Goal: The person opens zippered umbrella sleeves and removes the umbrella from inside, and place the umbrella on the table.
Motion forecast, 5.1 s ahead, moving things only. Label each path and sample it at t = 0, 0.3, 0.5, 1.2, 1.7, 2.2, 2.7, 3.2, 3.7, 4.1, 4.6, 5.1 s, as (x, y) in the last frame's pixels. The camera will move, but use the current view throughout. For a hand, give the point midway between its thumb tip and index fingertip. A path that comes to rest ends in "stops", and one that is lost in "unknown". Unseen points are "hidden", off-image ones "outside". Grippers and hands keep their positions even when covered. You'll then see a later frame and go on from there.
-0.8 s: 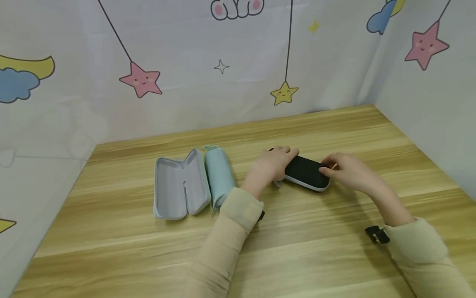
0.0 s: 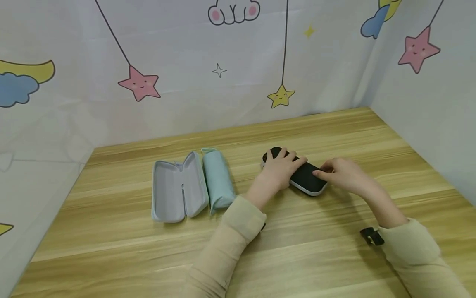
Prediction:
left hand: (293, 168) (301, 178) (308, 185) (317, 180) (318, 180) (317, 183) (318, 181) (319, 180) (319, 180) (313, 179) (308, 180) (303, 182)
right hand: (310, 172) (309, 175) (309, 178) (313, 177) (313, 181) (312, 181) (314, 181) (314, 179) (312, 182) stops

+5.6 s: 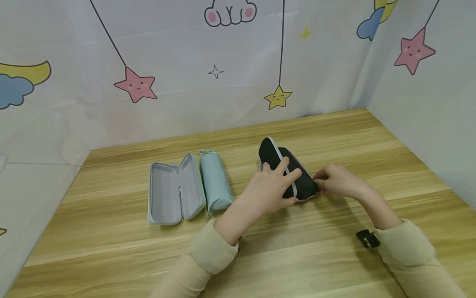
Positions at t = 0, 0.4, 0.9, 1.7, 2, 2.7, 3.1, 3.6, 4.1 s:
black zippered case with gray lining: (284, 171) (282, 173) (279, 175) (276, 177) (275, 177) stops
black folded umbrella: (296, 173) (296, 173) (296, 173) (290, 173) stops
left hand: (292, 187) (285, 189) (277, 193) (270, 196) (266, 198) (262, 200) stops
right hand: (308, 182) (307, 180) (305, 177) (295, 180) (292, 185) (289, 184) (289, 178) (290, 187) (291, 183)

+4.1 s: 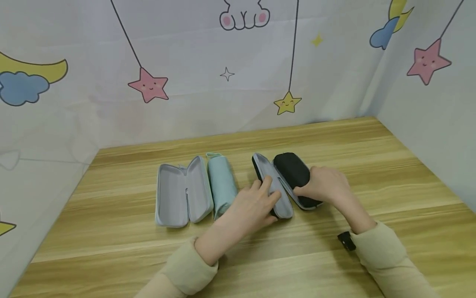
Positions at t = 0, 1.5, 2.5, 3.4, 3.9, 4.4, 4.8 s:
black folded umbrella: (297, 178) (302, 162) (317, 160) (322, 167) (321, 170) stops
left hand: (270, 206) (265, 207) stops
right hand: (300, 188) (304, 169) (316, 166) (319, 171) (318, 175) stops

